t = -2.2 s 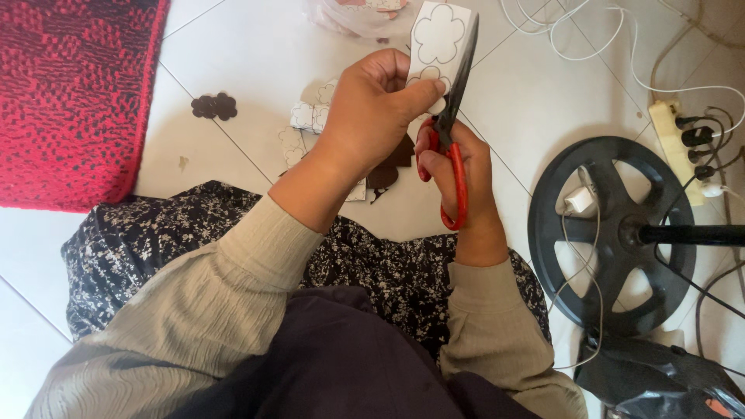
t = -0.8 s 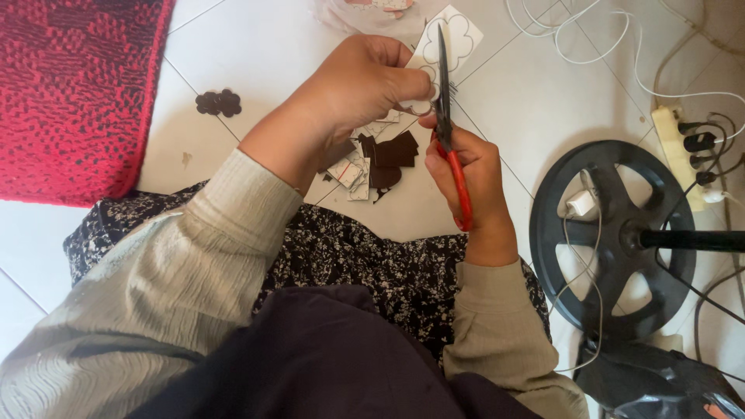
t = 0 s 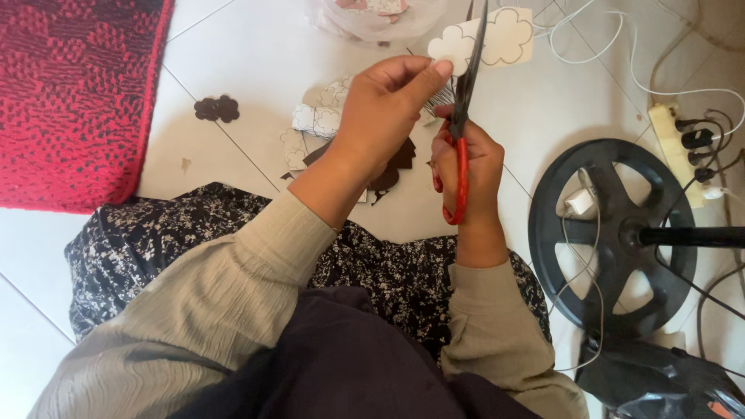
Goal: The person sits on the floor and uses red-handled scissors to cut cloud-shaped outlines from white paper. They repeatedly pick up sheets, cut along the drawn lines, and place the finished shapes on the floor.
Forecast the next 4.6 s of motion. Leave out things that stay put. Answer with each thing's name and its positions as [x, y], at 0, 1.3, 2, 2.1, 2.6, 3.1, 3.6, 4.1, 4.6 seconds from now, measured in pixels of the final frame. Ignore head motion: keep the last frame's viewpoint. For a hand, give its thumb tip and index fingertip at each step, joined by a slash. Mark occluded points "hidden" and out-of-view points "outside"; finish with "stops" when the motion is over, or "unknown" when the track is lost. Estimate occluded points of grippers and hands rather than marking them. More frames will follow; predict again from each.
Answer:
red-handled scissors: [458, 130] [447, 132] [443, 136] [441, 137] [445, 133] [450, 133] stops
white paper cloud cutout: [452, 50] [433, 62] [425, 70] [421, 73] [433, 96] [440, 103] [445, 107] [456, 107] [442, 109]
left hand: [446, 68]/[446, 77] [431, 72]/[422, 84] [419, 78]/[411, 89] [413, 76]/[406, 81] [432, 96]/[425, 85] [441, 97]/[436, 93] [441, 100]/[432, 106] [452, 107]/[438, 112] [440, 99]/[424, 106]
right hand: [437, 140]/[431, 115] [427, 153]/[422, 121] [425, 158]/[421, 126] [423, 157]/[417, 127] [429, 167]/[416, 131] [432, 163]/[421, 134] [434, 161]/[422, 138] [436, 153]/[427, 126] [434, 158]/[429, 143]

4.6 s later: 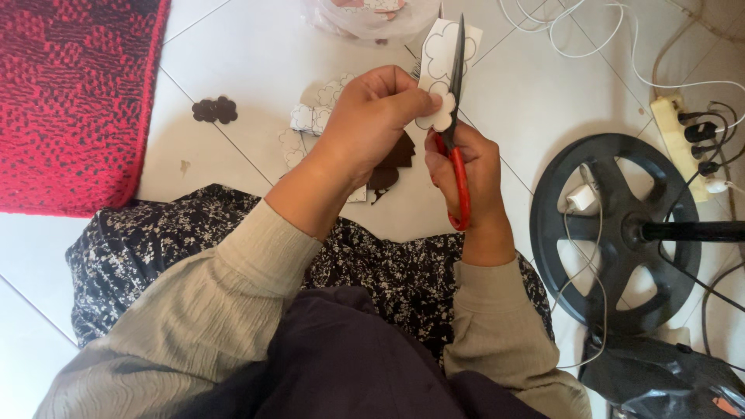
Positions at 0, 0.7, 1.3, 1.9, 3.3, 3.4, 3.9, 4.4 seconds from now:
red-handled scissors: [451, 135] [446, 138] [441, 139] [436, 137] [450, 126] [449, 128] [435, 130] [436, 130]
white paper cloud cutout: [438, 106] [427, 109] [415, 110] [406, 109] [433, 52] [433, 49] [419, 62] [417, 62]
left hand: [435, 96]/[420, 103] [426, 99]/[412, 102] [416, 98]/[402, 100] [406, 100]/[395, 99] [440, 66]/[446, 69] [440, 66]/[444, 67] [425, 75]/[420, 84] [422, 76]/[420, 84]
right hand: [431, 156]/[426, 140] [430, 163]/[427, 141] [425, 163]/[423, 144] [422, 164]/[416, 135] [431, 143]/[428, 114] [428, 145]/[425, 115] [413, 151]/[412, 114] [415, 155]/[413, 114]

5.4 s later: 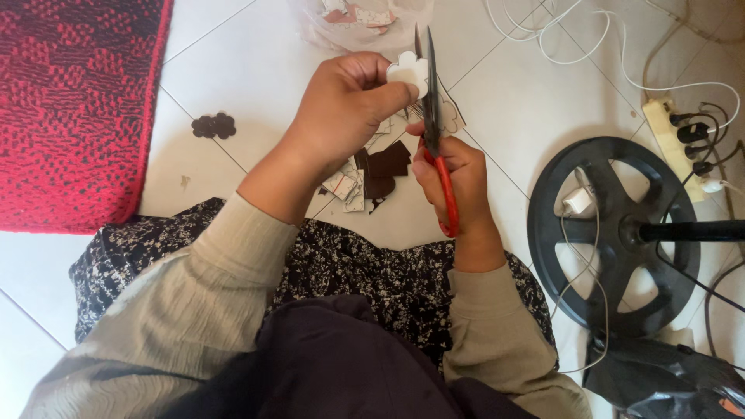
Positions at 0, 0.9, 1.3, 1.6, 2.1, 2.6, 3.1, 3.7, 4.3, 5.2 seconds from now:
white paper cloud cutout: [407, 76] [399, 79] [399, 89] [399, 97] [396, 97] [410, 101] [427, 119] [428, 121] [422, 117] [406, 119]
left hand: [411, 89]/[409, 93] [398, 92]/[394, 99] [406, 100]/[397, 109] [404, 109]/[396, 117] [402, 109]/[394, 117] [410, 96]/[401, 88] [424, 112]/[416, 112] [425, 113]/[420, 113] [418, 108]/[412, 107] [405, 105]/[400, 107]
right hand: [414, 164]/[409, 132] [412, 172]/[403, 142] [410, 180]/[402, 144] [411, 183]/[400, 146] [411, 180]/[401, 147] [418, 179]/[406, 144] [425, 178]/[410, 151] [422, 174]/[413, 152] [421, 171]/[416, 157] [417, 176]/[412, 148]

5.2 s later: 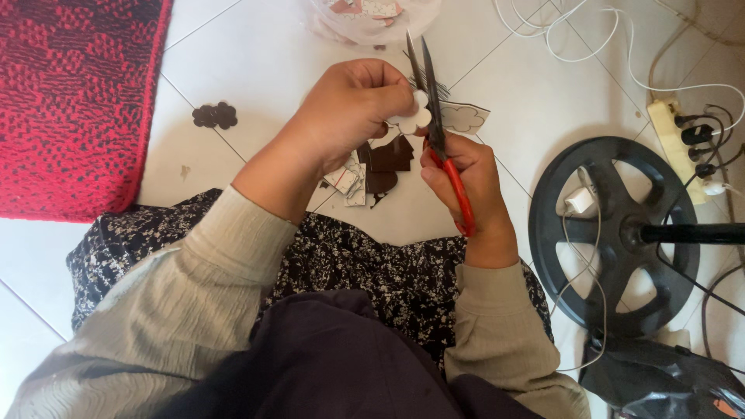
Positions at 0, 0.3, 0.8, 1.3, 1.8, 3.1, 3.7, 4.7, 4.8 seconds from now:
red-handled scissors: [438, 142] [436, 140] [430, 141] [431, 134] [422, 147] [445, 157] [450, 157] [450, 155] [461, 152]
white paper cloud cutout: [413, 112] [410, 110] [400, 109] [384, 95] hidden [224, 119] stops
brown-backed paper card: [328, 162] [328, 162] [328, 162] [328, 162] [328, 162] [328, 162] [328, 162] [348, 159] [341, 156]
left hand: [412, 98]/[407, 100] [409, 103]/[400, 100] [402, 101]/[397, 98] [379, 89]/[385, 86] [292, 88]/[291, 85] [329, 159]/[327, 147] [390, 169]/[401, 152] [348, 178]/[347, 159] [355, 200]/[346, 159]
right hand: [422, 170]/[417, 143] [420, 170]/[413, 136] [421, 171]/[409, 142] [424, 159]/[411, 134] [415, 167]/[406, 147] [434, 172]/[428, 155] [438, 172]/[435, 155] [435, 171]/[441, 155] [445, 170]/[450, 155]

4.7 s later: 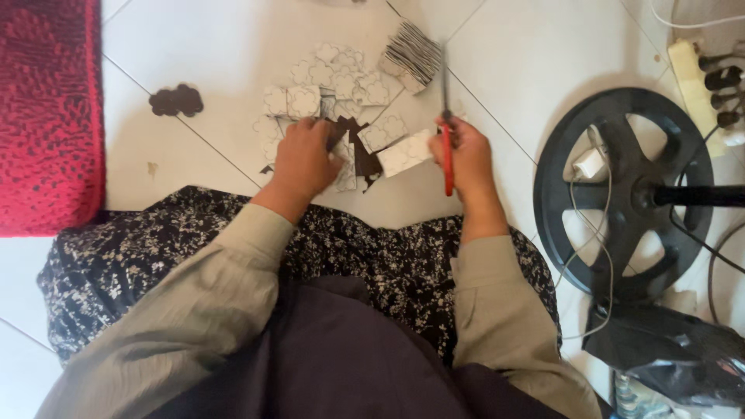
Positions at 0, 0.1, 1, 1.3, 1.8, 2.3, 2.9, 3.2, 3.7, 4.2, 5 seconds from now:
red-handled scissors: [446, 120] [458, 115] [457, 114] [458, 114] [442, 114] [435, 100] [389, 109] [393, 101] [402, 100] [409, 105] [416, 115]
paper strip with cloud outlines: [406, 152] [414, 146] [415, 144] [417, 145] [393, 138] [367, 105] [344, 54] [356, 48] [363, 54] [371, 57] [375, 61]
brown-backed paper card: [332, 134] [324, 130] [314, 119] [322, 123] hidden hidden hidden hidden hidden hidden hidden
left hand: [335, 153]/[332, 131] [345, 176]/[331, 131] [313, 122]/[318, 124] [320, 131]/[316, 133] [364, 129]/[347, 122] [382, 114]/[380, 109] [360, 61]/[354, 59] [373, 50]/[359, 66] [382, 55]/[379, 69] [380, 68]/[357, 67] [386, 74]/[367, 68]
right hand: [430, 139]/[436, 120] [441, 137]/[445, 119] [440, 132]/[447, 114] [444, 134]/[449, 116] [422, 132]/[427, 113] [410, 108]/[419, 88] [372, 123]/[369, 98] [382, 119]/[372, 86] [386, 115]/[382, 87] [393, 127]/[387, 86] [394, 125]/[385, 106]

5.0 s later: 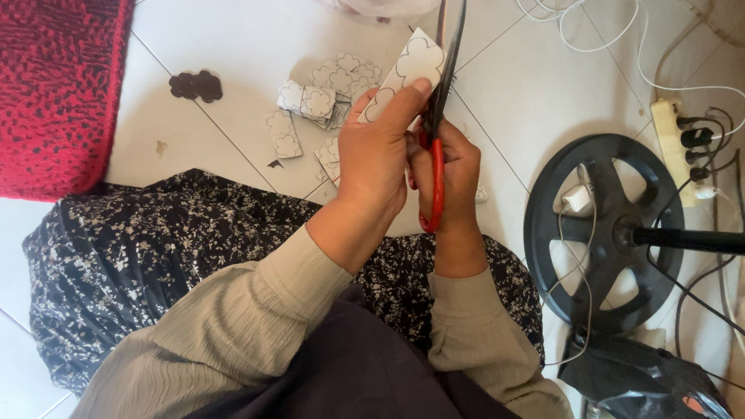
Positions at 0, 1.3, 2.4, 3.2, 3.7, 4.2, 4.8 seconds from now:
red-handled scissors: [432, 132] [436, 141] [443, 138] [446, 134] [450, 134] [451, 127] [451, 128]
paper strip with cloud outlines: [403, 77] [386, 79] [402, 88] [425, 103] [432, 121] [451, 119] [452, 121]
left hand: [414, 88]/[391, 83] [406, 87]/[400, 86] [419, 85]/[417, 80] [430, 96]/[428, 93] [435, 96]/[429, 102] [448, 97]/[436, 113] [450, 101]/[439, 115]
right hand: [411, 138]/[404, 119] [418, 166]/[412, 127] [434, 173]/[419, 138] [431, 169]/[420, 148] [429, 146]/[418, 137] [432, 135]/[427, 137] [426, 139]/[426, 139]

